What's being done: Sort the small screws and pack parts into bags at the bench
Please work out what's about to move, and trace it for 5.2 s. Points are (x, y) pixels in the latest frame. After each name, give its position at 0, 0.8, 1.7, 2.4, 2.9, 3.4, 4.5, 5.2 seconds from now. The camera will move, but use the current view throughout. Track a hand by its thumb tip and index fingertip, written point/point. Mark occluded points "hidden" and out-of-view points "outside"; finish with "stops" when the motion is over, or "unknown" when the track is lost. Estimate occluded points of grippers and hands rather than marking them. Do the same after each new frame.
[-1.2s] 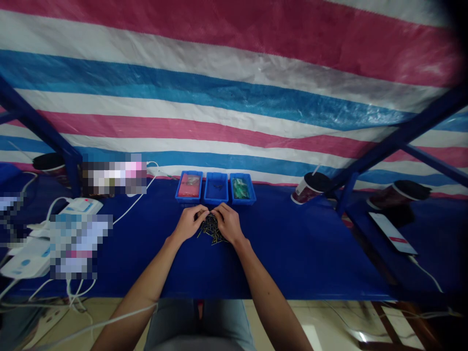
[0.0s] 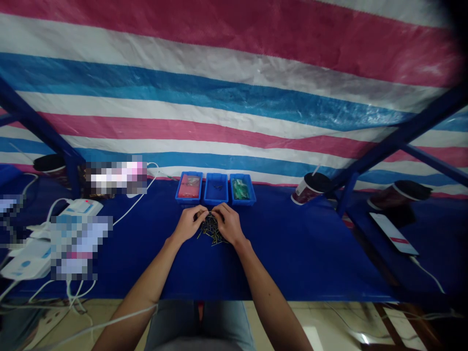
right hand: (215, 212)/(211, 214) (217, 210)/(214, 214) (222, 197)/(221, 191) (231, 216)/(225, 216) (231, 215)/(227, 216) (232, 216)/(229, 219) (222, 217)/(219, 219) (217, 219)/(213, 219)

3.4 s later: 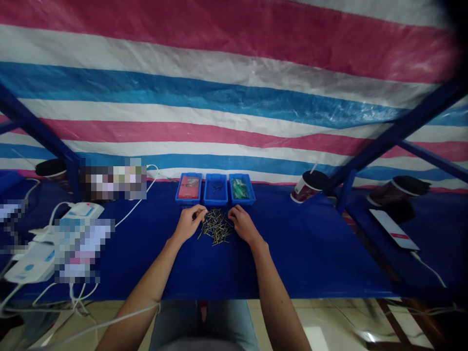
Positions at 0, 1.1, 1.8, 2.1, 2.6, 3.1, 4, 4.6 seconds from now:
right hand: (231, 216)/(229, 219) (222, 217)/(219, 219) (217, 219)/(213, 219) (217, 218)/(213, 220) (218, 217)/(215, 220) (216, 218)/(214, 217) (218, 217)/(217, 223) (217, 218)/(215, 220)

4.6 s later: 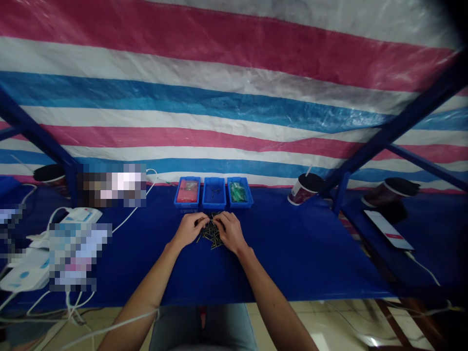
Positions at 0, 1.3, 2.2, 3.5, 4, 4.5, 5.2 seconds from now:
small dark screw: (211, 219) (212, 220) (212, 220) (215, 191) hidden hidden hidden
left hand: (209, 219)/(209, 224) (209, 219)/(209, 224) (209, 220)/(208, 226) (200, 211)/(201, 217) (201, 211)/(202, 217) (202, 212)/(203, 217) (210, 221)/(213, 219)
right hand: (216, 220)/(213, 223) (216, 218)/(215, 224) (216, 221)/(211, 224) (223, 194)/(222, 189) (228, 216)/(224, 214) (227, 219)/(224, 221) (219, 217)/(217, 219)

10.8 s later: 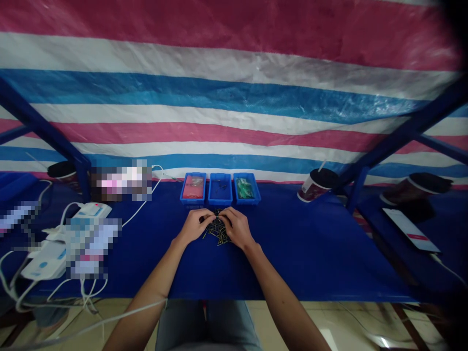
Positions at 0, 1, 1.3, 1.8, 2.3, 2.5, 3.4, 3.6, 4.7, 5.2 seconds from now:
small dark screw: (217, 216) (218, 216) (217, 216) (218, 216) (226, 190) hidden hidden hidden hidden hidden
small dark screw: hidden hidden hidden hidden hidden hidden (231, 220) (233, 217) (218, 216) (218, 216)
right hand: (222, 216)/(218, 218) (222, 215)/(221, 218) (221, 217)/(219, 218) (224, 214)/(223, 220) (232, 193)/(231, 189) (238, 196)/(235, 194) (232, 220)/(233, 221) (233, 218)/(234, 219) (221, 219)/(220, 218) (221, 217)/(217, 217)

